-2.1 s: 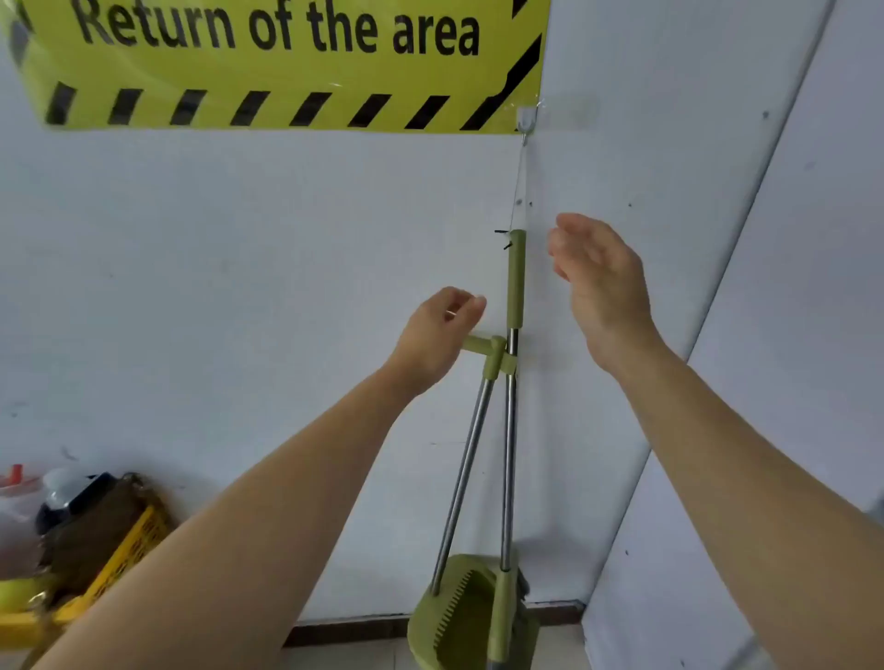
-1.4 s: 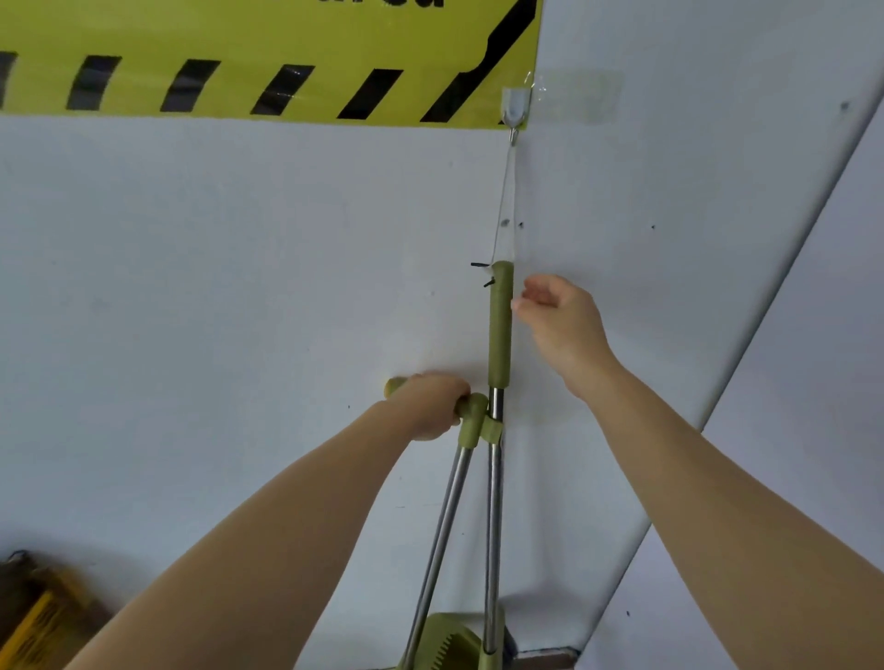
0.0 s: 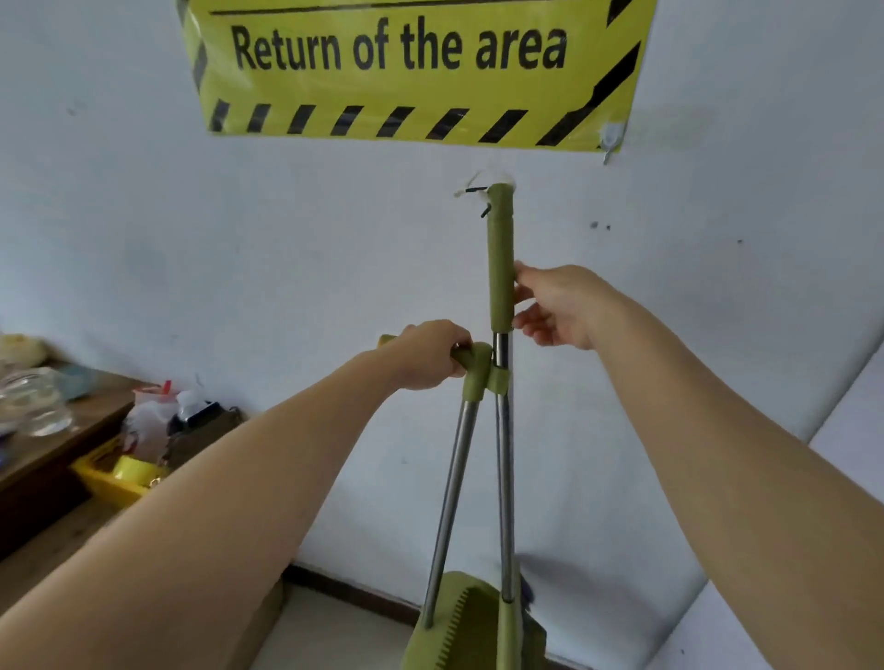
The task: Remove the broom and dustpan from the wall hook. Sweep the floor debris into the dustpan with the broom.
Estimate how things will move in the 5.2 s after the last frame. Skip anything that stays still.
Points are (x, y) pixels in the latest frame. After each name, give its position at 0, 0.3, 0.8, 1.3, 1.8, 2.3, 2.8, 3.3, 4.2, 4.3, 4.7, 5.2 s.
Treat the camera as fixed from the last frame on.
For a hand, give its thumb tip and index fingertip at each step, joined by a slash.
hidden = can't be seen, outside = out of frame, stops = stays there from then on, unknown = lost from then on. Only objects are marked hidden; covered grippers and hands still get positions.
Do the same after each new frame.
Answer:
green broom with steel handle: (504, 442) (428, 500) (263, 635) outside outside outside outside outside outside outside outside hidden
green long-handled dustpan: (450, 587) outside outside outside outside outside outside outside hidden hidden hidden hidden
left hand: (459, 360)/(464, 360) (366, 452)/(371, 447) outside outside unknown
right hand: (513, 263)/(508, 306) (400, 377)/(394, 422) (107, 599)/(100, 638) outside unknown

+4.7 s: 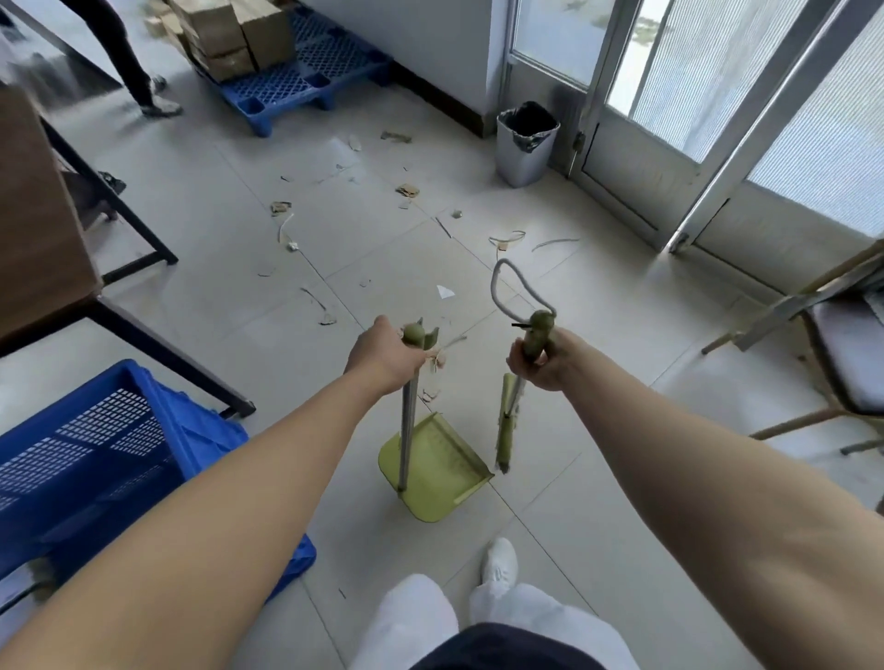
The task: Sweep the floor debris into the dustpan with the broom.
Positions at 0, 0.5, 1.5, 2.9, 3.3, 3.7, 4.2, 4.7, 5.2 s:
green broom with steel handle: (515, 392) (452, 362) (481, 268) (608, 230) (560, 179) (557, 144) (549, 123) (616, 91) (564, 95)
green long-handled dustpan: (430, 461) (384, 397) (389, 283) (534, 198) (526, 167) (507, 141) (532, 123) (568, 105) (552, 99)
cardboard, paper and string scraps: (401, 256) (401, 256) (401, 256) (401, 256) (401, 256) (401, 256) (485, 78) (511, 56) (504, 43)
left hand: (423, 353)/(401, 341) (374, 313)/(359, 302) (405, 223)/(392, 216) (525, 141)/(513, 137) (516, 119)/(507, 115) (504, 101)/(496, 98) (519, 89)/(510, 84) (549, 70)/(541, 65) (529, 68)/(523, 65)
right hand: (513, 341)/(518, 346) (455, 327)/(455, 321) (497, 254)/(497, 249) (613, 209)/(612, 204) (566, 178)/(569, 169) (566, 137)/(565, 129) (564, 119)/(562, 117) (615, 80)/(617, 70) (560, 78)/(558, 82)

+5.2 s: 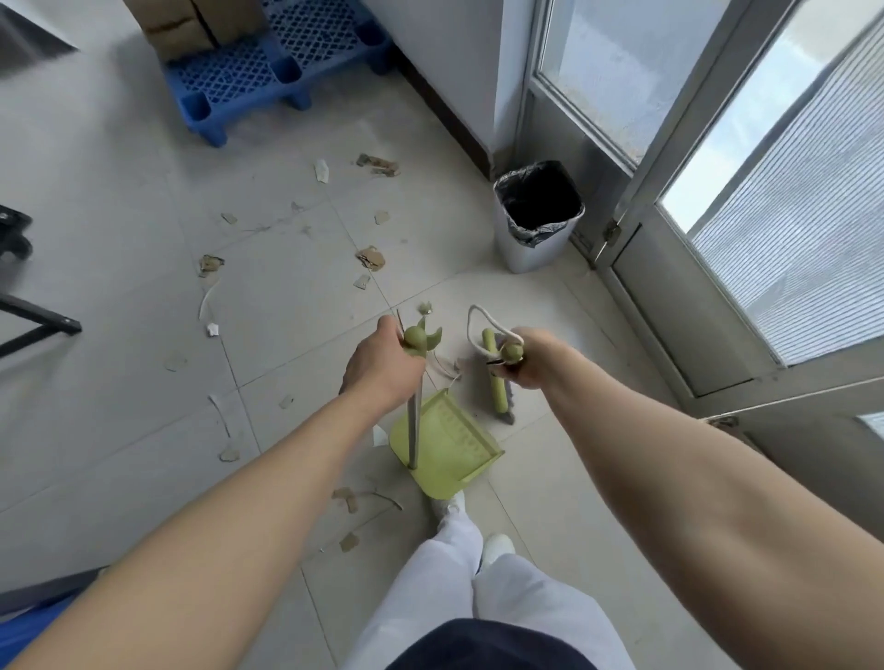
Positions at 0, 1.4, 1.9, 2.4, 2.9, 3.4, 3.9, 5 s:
green broom with steel handle: (499, 370) (490, 240) (439, 213) (459, 151) (377, 137) (374, 115) (362, 60) (388, 14)
green long-handled dustpan: (439, 442) (401, 305) (436, 260) (416, 196) (361, 163) (348, 132) (360, 90) (360, 41)
cardboard, paper and string scraps: (338, 332) (291, 215) (340, 177) (306, 124) (261, 76) (270, 68) (276, 255) (276, 255)
left hand: (412, 352)/(401, 344) (358, 240)/(343, 235) (374, 211)/(357, 208) (360, 153)/(345, 150) (316, 121)/(297, 115) (300, 107)/(286, 103) (308, 64)/(297, 62) (315, 19)/(303, 15)
right hand: (500, 328)/(494, 340) (490, 210)/(485, 203) (461, 196)/(457, 196) (458, 127)/(455, 120) (393, 115)/(389, 110) (368, 105)/(366, 97) (370, 49)/(367, 42) (393, 1)/outside

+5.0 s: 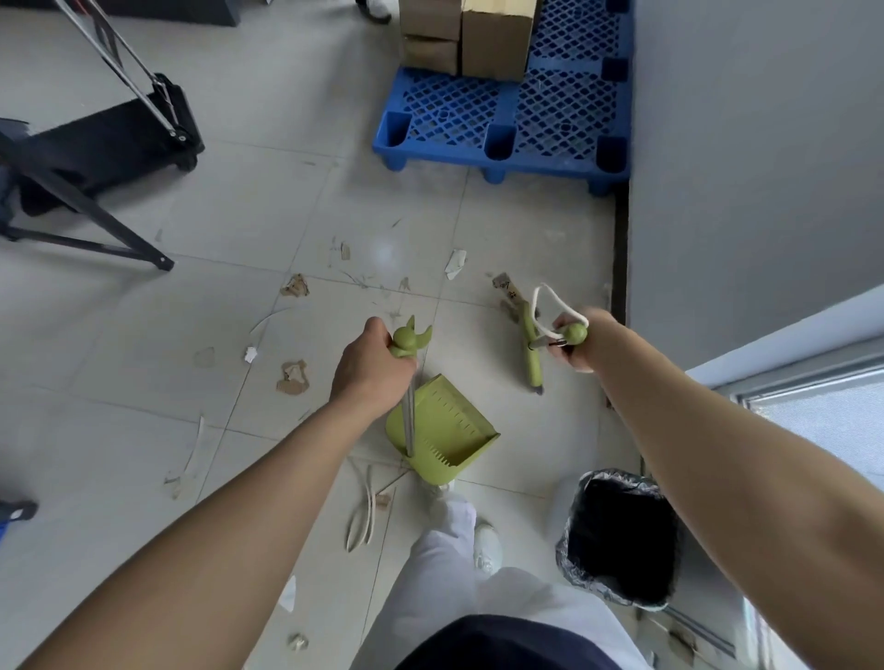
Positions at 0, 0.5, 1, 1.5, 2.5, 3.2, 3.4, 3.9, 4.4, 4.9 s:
green broom with steel handle: (541, 343) (483, 304) (529, 240) (488, 191) (466, 146) (420, 103) (413, 98) (389, 114) (377, 171) (383, 173)
green long-handled dustpan: (437, 428) (418, 336) (416, 274) (449, 230) (451, 179) (396, 138) (389, 130) (405, 136) (420, 181) (417, 220)
cardboard, paper and string scraps: (338, 345) (338, 345) (338, 345) (358, 197) (351, 166) (301, 130) (299, 141) (320, 144) (310, 216) (299, 233)
left hand: (406, 352)/(388, 349) (398, 273)/(383, 265) (405, 220)/(389, 211) (426, 180)/(415, 170) (414, 134)/(403, 132) (356, 105)/(345, 102) (348, 103)/(336, 106) (348, 118)/(341, 121) (356, 179)/(349, 188) (353, 219)/(347, 228)
right hand: (562, 326)/(553, 326) (496, 286)/(487, 285) (539, 228)/(533, 223) (526, 185)/(522, 180) (477, 138)/(477, 136) (429, 102)/(427, 91) (427, 105)/(419, 101) (402, 105)/(398, 104) (390, 170)/(381, 180) (373, 167)/(368, 171)

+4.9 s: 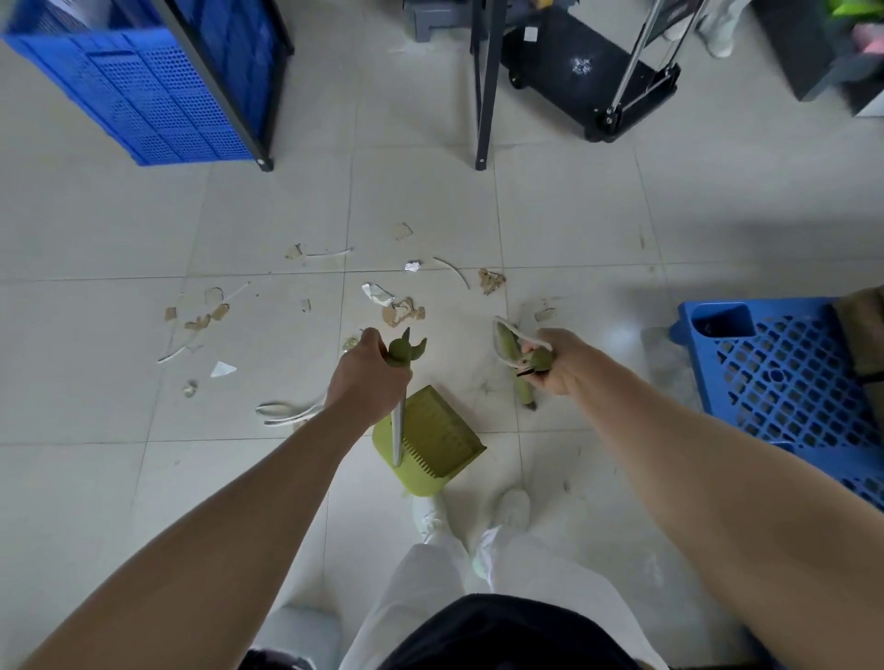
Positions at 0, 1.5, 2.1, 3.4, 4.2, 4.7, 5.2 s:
green broom with steel handle: (522, 365) (564, 196) (479, 182) (457, 152) (465, 230) (423, 214) (493, 100)
green long-handled dustpan: (424, 438) (547, 250) (484, 205) (467, 198) (458, 302) (449, 273) (443, 138)
cardboard, paper and string scraps: (352, 315) (410, 236) (342, 254) (320, 303) (320, 303) (308, 304) (295, 267)
left hand: (400, 363)/(386, 360) (508, 190)/(495, 196) (442, 159)/(432, 164) (393, 164)/(393, 182) (391, 277)/(381, 290) (389, 251)/(379, 259) (391, 113)/(387, 121)
right hand: (524, 352)/(519, 346) (577, 190)/(582, 180) (485, 192)/(476, 195) (471, 152)/(452, 156) (455, 214)/(439, 214) (437, 207)/(430, 204) (475, 87)/(467, 86)

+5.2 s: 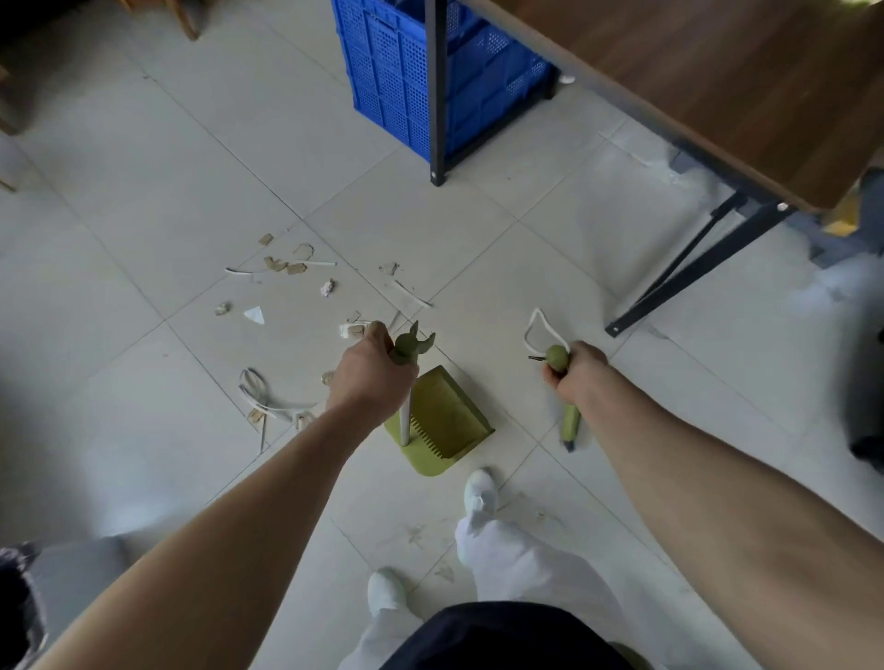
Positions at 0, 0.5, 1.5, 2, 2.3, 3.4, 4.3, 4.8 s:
green broom with steel handle: (566, 391) (494, 293) (370, 203) (360, 192) (367, 176) (418, 282) (471, 158) (404, 116)
green long-handled dustpan: (435, 420) (459, 353) (337, 257) (365, 220) (380, 209) (387, 362) (432, 202) (414, 140)
cardboard, paper and string scraps: (318, 332) (318, 332) (304, 378) (280, 290) (281, 289) (296, 330) stops
left hand: (407, 348)/(394, 354) (423, 285)/(408, 294) (301, 208)/(288, 213) (311, 189)/(301, 194) (315, 181)/(307, 188) (307, 344)/(297, 349) (372, 166)/(362, 174) (353, 113)/(342, 122)
right hand: (564, 358)/(551, 354) (506, 292)/(495, 286) (382, 214)/(372, 216) (372, 203)/(362, 205) (386, 174)/(378, 179) (406, 276)/(396, 270) (464, 140)/(455, 131) (414, 112)/(409, 103)

